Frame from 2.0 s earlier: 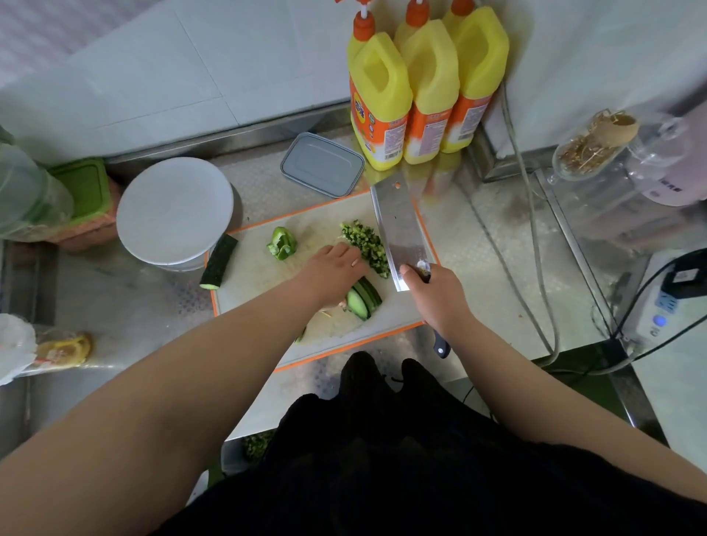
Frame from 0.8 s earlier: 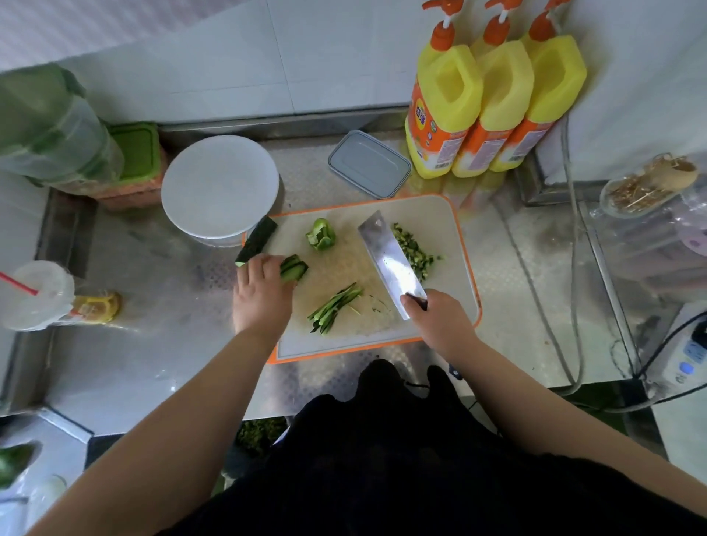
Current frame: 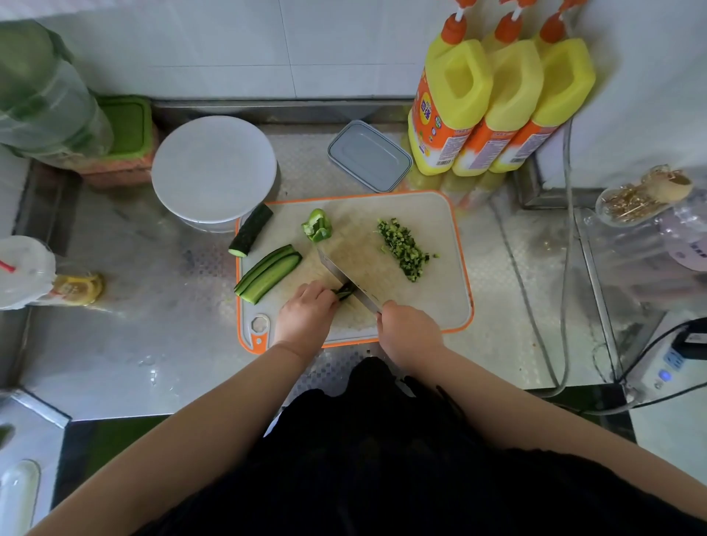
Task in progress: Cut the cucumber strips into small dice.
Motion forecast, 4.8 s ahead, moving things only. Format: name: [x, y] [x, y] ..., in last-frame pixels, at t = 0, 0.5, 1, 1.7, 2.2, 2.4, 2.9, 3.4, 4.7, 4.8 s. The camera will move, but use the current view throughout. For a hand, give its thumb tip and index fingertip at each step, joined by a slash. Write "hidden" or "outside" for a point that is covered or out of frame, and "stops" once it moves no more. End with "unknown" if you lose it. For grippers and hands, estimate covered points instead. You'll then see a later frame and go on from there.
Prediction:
steel cleaver with black handle: [351, 283] [367, 275] [349, 282] [345, 290] [365, 273] [343, 287] [347, 283] [338, 299] [335, 297] [345, 289]
bunch of thin cucumber strips: [338, 295] [337, 298] [340, 296] [338, 295] [342, 301] [336, 301] [338, 304] [335, 303] [333, 304] [335, 311]
right hand: [385, 312]/[388, 321] [388, 302]/[399, 317] [375, 307]/[385, 322] [380, 314]/[381, 318] [383, 304]/[392, 316] [372, 312]/[382, 320] [371, 310]/[383, 319] [372, 323]/[378, 330] [363, 319]/[376, 329] [368, 315]/[381, 325]

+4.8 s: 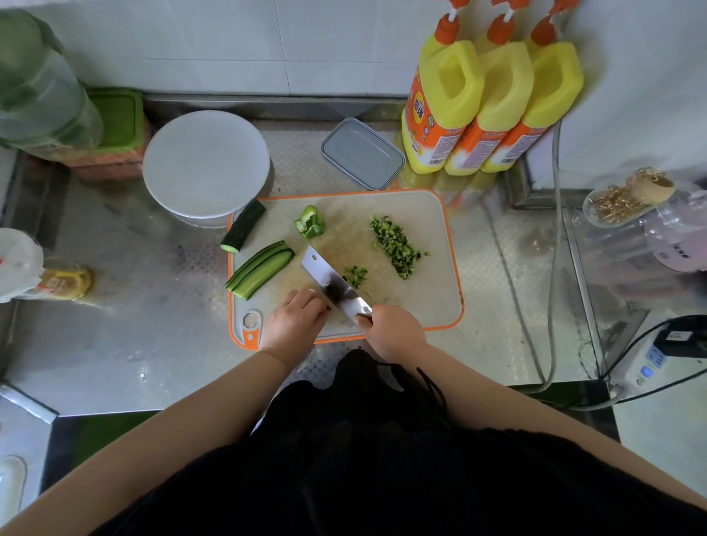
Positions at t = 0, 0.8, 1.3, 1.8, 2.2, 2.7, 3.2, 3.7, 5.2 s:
steel cleaver with black handle: [337, 286] [368, 263] [346, 277] [336, 281] [332, 285] [340, 279] [331, 289] [340, 280] [324, 294]
bunch of thin cucumber strips: [327, 307] [313, 311] [322, 300] [330, 295] [334, 296] [330, 302] [333, 299] [332, 307] [329, 310]
left hand: [322, 307]/[320, 311] [321, 320]/[295, 294] [321, 308]/[307, 294] [327, 298]/[322, 295] [332, 303]/[331, 300] [331, 302]/[326, 305] [333, 305]/[331, 304] [333, 306]/[329, 306] [321, 310]/[324, 307]
right hand: [360, 311]/[373, 322] [385, 292]/[398, 306] [370, 302]/[385, 314] [364, 305]/[376, 317] [363, 310]/[370, 319] [365, 306]/[377, 318] [362, 318]/[367, 322] [366, 309]/[376, 319] [355, 323]/[361, 326]

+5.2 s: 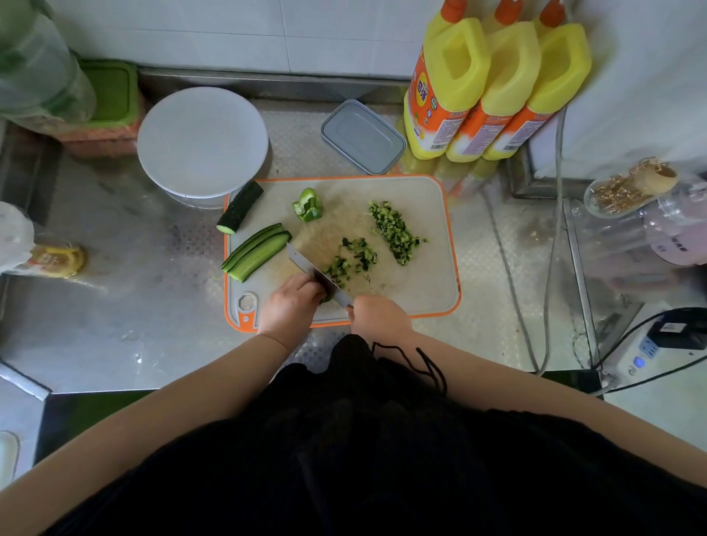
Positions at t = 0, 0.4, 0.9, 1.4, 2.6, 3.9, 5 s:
steel cleaver with black handle: [320, 277] [337, 269] [317, 277] [327, 268] [315, 275] [342, 266] [360, 252]
left hand: [318, 294]/[320, 291] [319, 292]/[320, 294] [318, 293]/[319, 293] [318, 293]/[318, 296] [309, 300]/[312, 299] [309, 299]/[307, 307] [315, 290]/[323, 279]
right hand: [351, 307]/[358, 311] [356, 297]/[374, 317] [347, 300]/[357, 308] [349, 293]/[364, 301] [340, 299]/[355, 308] [362, 291]/[377, 306] [369, 284]/[387, 304]

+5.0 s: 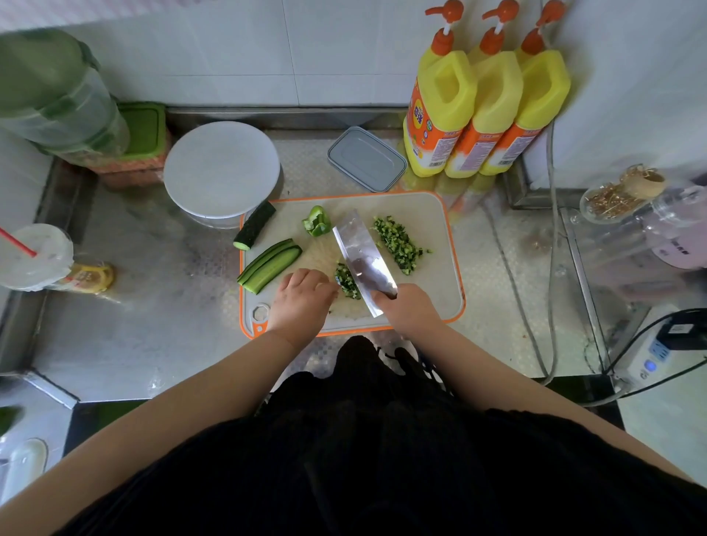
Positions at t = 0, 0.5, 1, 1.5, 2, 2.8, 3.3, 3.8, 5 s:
steel cleaver with black handle: [366, 262] [357, 264] [332, 299] [387, 247] [353, 266] [387, 249] [373, 256] [375, 257] [386, 258]
long cucumber slab: [273, 270] [273, 270] [273, 270] [273, 270] [282, 261] [286, 262] [288, 262] [292, 264] hidden
long cucumber slab: [264, 259] [264, 259] [264, 259] [264, 259] [264, 259] [264, 259] [264, 259] [286, 249] [269, 265]
left hand: [324, 300]/[332, 289] [311, 284]/[322, 266] [273, 278]/[275, 259] [280, 276]/[261, 244] [276, 273]/[264, 255] [277, 271]/[279, 243] [272, 288]/[273, 264] [281, 276]/[278, 262] [363, 276]/[359, 243]
right hand: [375, 292]/[393, 310] [374, 295]/[392, 311] [364, 309]/[384, 315] [407, 278]/[418, 292] [377, 291]/[396, 304] [403, 278]/[416, 296] [390, 285]/[408, 302] [393, 289]/[412, 306] [403, 286]/[424, 287]

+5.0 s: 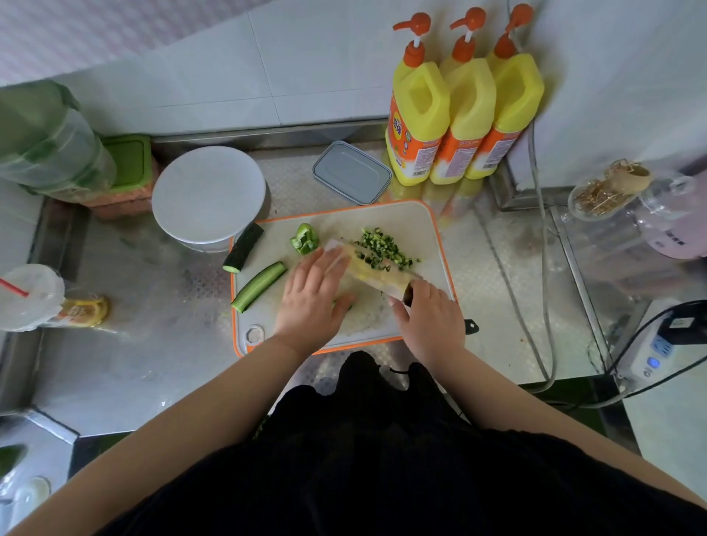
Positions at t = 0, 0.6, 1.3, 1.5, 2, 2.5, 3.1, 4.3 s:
steel cleaver with black handle: [373, 272] [412, 291] [430, 273] [427, 266] [421, 258] [416, 286] [350, 283] [332, 300]
pile of diced cucumber: [382, 250] [386, 252] [386, 263] [387, 264] [386, 261] [381, 257] stops
left hand: [350, 293]/[344, 260] [404, 286]/[408, 258] [380, 249]/[382, 242] [359, 252]/[376, 249] [369, 249]/[382, 248] [350, 290]/[334, 273] [330, 321]/[317, 301] [311, 331]/[306, 316]
right hand: [393, 300]/[414, 298] [416, 320]/[436, 317] [444, 312]/[464, 319] [441, 308]/[463, 316] [437, 304]/[458, 308] [423, 303]/[434, 298] [378, 307]/[378, 315] [367, 313]/[381, 324]

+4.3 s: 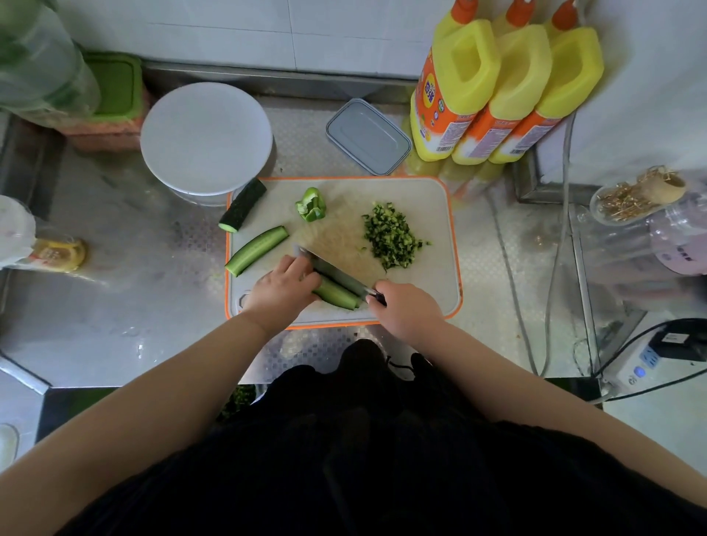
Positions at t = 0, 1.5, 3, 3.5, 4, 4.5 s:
left hand: [309, 304]/[306, 289] [331, 293]/[326, 294] [316, 282]/[316, 283] [332, 293]/[328, 291] stops
right hand: [371, 294]/[385, 306] [373, 303]/[379, 311] [374, 298]/[386, 309] [368, 298]/[378, 307] [376, 308]/[374, 310] [365, 295]/[381, 308]

